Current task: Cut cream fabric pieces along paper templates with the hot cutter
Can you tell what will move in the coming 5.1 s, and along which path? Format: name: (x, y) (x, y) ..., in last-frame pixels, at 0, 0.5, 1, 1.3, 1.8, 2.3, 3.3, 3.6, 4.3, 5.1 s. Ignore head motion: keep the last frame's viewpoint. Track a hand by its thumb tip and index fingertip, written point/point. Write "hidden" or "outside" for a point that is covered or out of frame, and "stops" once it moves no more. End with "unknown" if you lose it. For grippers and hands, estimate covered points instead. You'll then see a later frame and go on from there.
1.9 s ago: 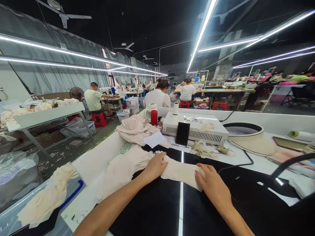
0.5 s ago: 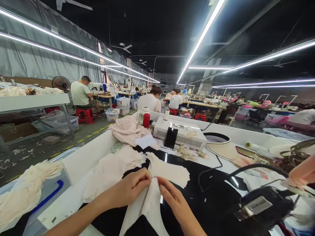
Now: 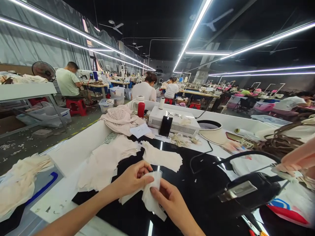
cream fabric piece with seam: (147, 191) (154, 192) (152, 190) (148, 193) (159, 198) (157, 206) (144, 196) stops
black handheld hot cutter: (241, 195) (241, 195) (241, 195) (241, 195) (241, 195) (241, 195) (241, 195) (241, 195) (250, 190) (231, 206)
left hand: (155, 178)/(151, 175) (160, 177)/(156, 183) (160, 173)/(151, 181) (156, 175)/(148, 182) (162, 217)/(159, 211) (155, 217)/(162, 214) (156, 220)/(162, 223) (156, 218)/(163, 216) outside/(166, 232) (169, 227)/(171, 234)
right hand: (149, 187)/(146, 187) (148, 205)/(154, 210) (148, 211)/(154, 212) (146, 215)/(152, 216) (174, 184)/(162, 174) (177, 192)/(162, 187) outside unknown

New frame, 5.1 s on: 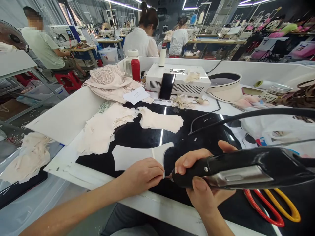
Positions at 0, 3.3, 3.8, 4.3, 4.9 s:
cream fabric piece with seam: (141, 155) (141, 156) (141, 156) (142, 155) (133, 161)
black handheld hot cutter: (244, 170) (227, 175) (226, 174) (230, 186) (261, 156)
left hand: (163, 176)/(165, 180) (161, 181)/(163, 182) (161, 181)/(163, 182) (156, 183)/(161, 176) (160, 181)/(165, 180)
right hand: (195, 173)/(222, 143) (187, 173)/(186, 168) (186, 169)/(201, 150) (185, 184)/(209, 156) (210, 151)/(244, 134)

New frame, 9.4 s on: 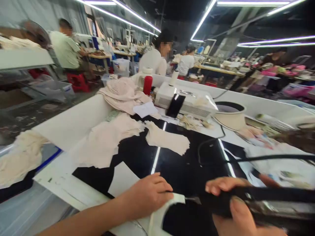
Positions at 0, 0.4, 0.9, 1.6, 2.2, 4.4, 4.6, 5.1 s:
cream fabric piece with seam: (129, 182) (132, 185) (130, 181) (128, 183) (132, 184) (139, 180) (145, 185) (142, 182)
black handheld hot cutter: hidden (287, 208) (260, 196) (263, 203) (284, 217) (254, 226) outside outside
left hand: (169, 199)/(174, 200) (168, 199)/(176, 201) (170, 199)/(177, 201) (170, 196)/(174, 198) (168, 199)/(176, 199) (162, 201)/(167, 201) (156, 195)/(169, 198) outside/(178, 209)

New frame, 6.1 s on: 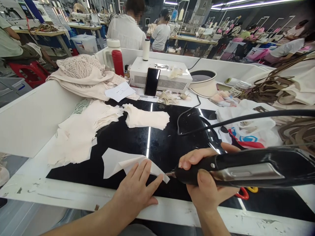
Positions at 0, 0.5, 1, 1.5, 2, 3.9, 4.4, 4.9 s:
cream fabric piece with seam: (129, 163) (129, 162) (130, 161) (131, 161) (131, 160) (129, 158) (136, 159) (144, 160)
black handheld hot cutter: (246, 169) (242, 170) (228, 153) (224, 150) (212, 144) (194, 143) (206, 149) (223, 157)
left hand: (154, 203)/(162, 175) (155, 204)/(162, 175) (152, 205)/(161, 176) (152, 205)/(161, 176) (151, 207)/(160, 176) (151, 175)/(152, 166) unknown
right hand: (196, 164)/(224, 145) (195, 165)/(222, 146) (184, 153)/(208, 135) (182, 149)/(205, 133) (174, 145)/(197, 130) (169, 146)/(186, 131) unknown

